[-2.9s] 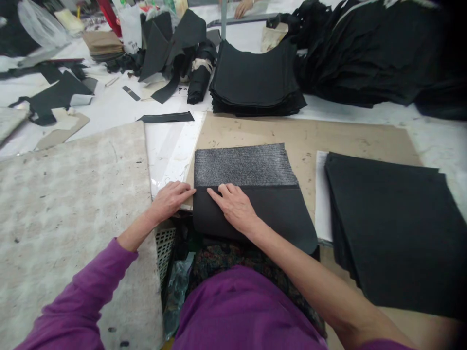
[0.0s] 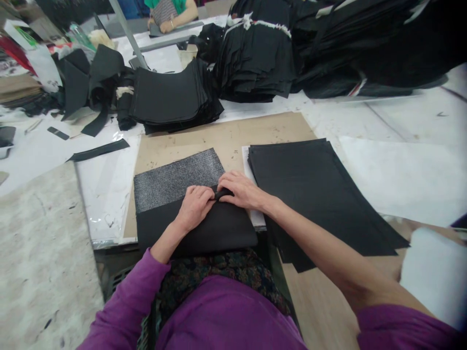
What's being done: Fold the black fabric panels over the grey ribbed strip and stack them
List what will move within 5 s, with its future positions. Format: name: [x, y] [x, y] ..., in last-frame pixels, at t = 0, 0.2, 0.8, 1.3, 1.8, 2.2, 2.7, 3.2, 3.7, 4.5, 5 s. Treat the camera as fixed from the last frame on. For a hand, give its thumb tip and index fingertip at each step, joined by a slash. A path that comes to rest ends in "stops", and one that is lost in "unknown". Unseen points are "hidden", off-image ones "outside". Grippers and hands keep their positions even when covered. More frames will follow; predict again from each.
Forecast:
black fabric panel: [198, 226] [197, 225] [198, 221] [197, 221] [197, 224] [198, 223] [191, 229] [185, 222] [188, 226] stops
left hand: [215, 200]/[215, 198] [213, 197]/[211, 180] [209, 190]/[214, 185] [210, 193]/[215, 189] [207, 195]/[213, 189] [183, 202]/[190, 197] [182, 205]/[192, 197] [164, 209]/[172, 203] [161, 210]/[171, 203] [151, 212]/[160, 206] [144, 220]/[153, 211]
right hand: [222, 198]/[218, 191] [220, 196]/[214, 184] [228, 183]/[222, 184] [231, 186]/[224, 188] [223, 191]/[215, 187] [219, 198]/[205, 190] [202, 204]/[191, 198] [202, 203]/[182, 198] [197, 204]/[180, 197] [178, 211]/[169, 203] [173, 212]/[163, 205]

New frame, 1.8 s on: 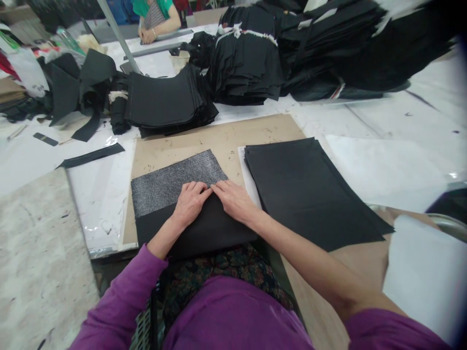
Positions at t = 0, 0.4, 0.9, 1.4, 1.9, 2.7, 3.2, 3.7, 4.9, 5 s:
black fabric panel: [198, 226] [199, 225] [192, 231] [185, 225] [187, 228] [189, 229] [187, 228] [188, 228] [192, 227] [192, 227]
left hand: [207, 195]/[212, 190] [183, 204]/[190, 199] [183, 207]/[192, 199] [164, 212]/[173, 206] [161, 213]/[171, 206] [151, 216]/[160, 209] [143, 225]/[152, 215] [132, 224]/[141, 218] [149, 224]/[151, 216] [149, 224]/[151, 215]
right hand: [223, 191]/[214, 187] [219, 198]/[205, 191] [203, 205]/[191, 199] [203, 204]/[182, 199] [198, 206]/[180, 199] [179, 213]/[169, 206] [173, 215]/[163, 208] [162, 220]/[149, 214] [213, 200]/[199, 194] [217, 198]/[204, 192]

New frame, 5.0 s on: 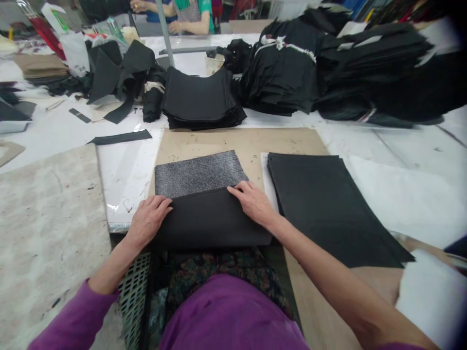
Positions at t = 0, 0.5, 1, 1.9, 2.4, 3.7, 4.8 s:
black fabric panel: [212, 220] [209, 224] [219, 232] [329, 213] [334, 207] stops
left hand: [170, 209]/[172, 202] [172, 210]/[170, 209] [166, 218]/[168, 207] [188, 211]/[188, 199] [231, 190]/[230, 185] [176, 205]/[176, 196] [181, 165]/[175, 165]
right hand: [239, 197]/[226, 189] [216, 200]/[210, 187] [239, 186]/[237, 185] [354, 198]/[358, 202] [334, 185]/[339, 167] [239, 194]/[238, 184] [240, 190]/[249, 159]

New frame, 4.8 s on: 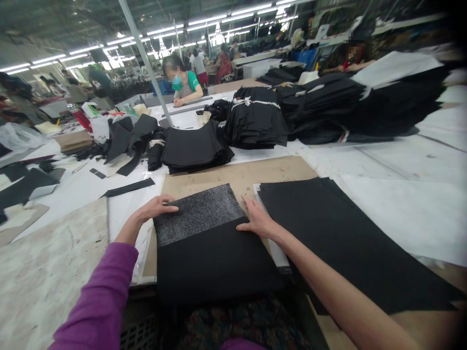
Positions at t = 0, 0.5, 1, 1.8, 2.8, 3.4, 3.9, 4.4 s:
black fabric panel: [215, 264] [217, 253] [214, 287] [216, 292] [214, 289] [217, 283] stops
grey ribbed strip: [197, 213] [198, 213] [197, 225] stops
left hand: [179, 209]/[174, 209] [168, 233]/[165, 216] unknown
right hand: [238, 227]/[242, 195] [236, 217]/[232, 192] [241, 252]/[244, 220] [237, 254]/[236, 236] [233, 249]/[231, 249] [246, 239]/[241, 238] [249, 240]/[242, 242] [258, 242]/[245, 242]

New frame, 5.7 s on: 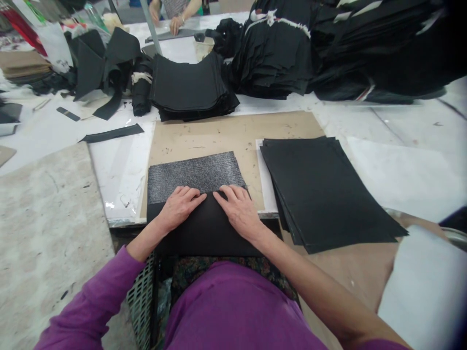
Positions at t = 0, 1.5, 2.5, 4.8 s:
black fabric panel: [210, 226] [202, 226] [204, 226] [312, 194]
left hand: [198, 202]/[207, 196] [154, 213]/[165, 205] [139, 218]/[148, 210] [178, 217]/[178, 203]
right hand: [223, 204]/[214, 193] [184, 210]/[173, 202] [169, 214]/[158, 206] [354, 180]/[355, 184]

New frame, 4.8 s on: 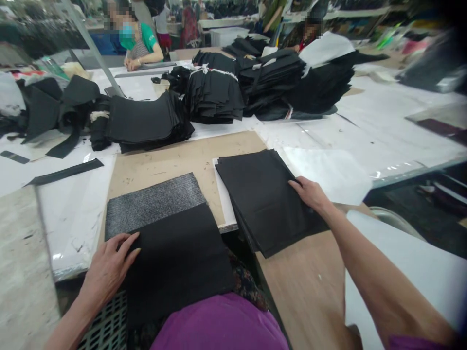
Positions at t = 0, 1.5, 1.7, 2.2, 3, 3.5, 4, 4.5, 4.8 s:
black fabric panel: [179, 261] [173, 258] [172, 259] [173, 253] [173, 251] [171, 255] [176, 255] [169, 259] [167, 258]
left hand: [138, 249]/[138, 233] [122, 241]/[120, 229] [97, 241]/[93, 231] [186, 215]/[187, 206] [185, 214]/[191, 209] [186, 215]/[191, 210] [157, 224]/[165, 218] [155, 227]/[164, 218] [132, 234]/[143, 226]
right hand: [290, 183]/[293, 186] [195, 216]/[193, 209] [196, 214]/[194, 211] [199, 211]/[194, 201] [207, 206]/[199, 209] [212, 204]/[203, 201] [197, 219]/[183, 210] [171, 227]/[165, 218] [172, 227]/[158, 219]

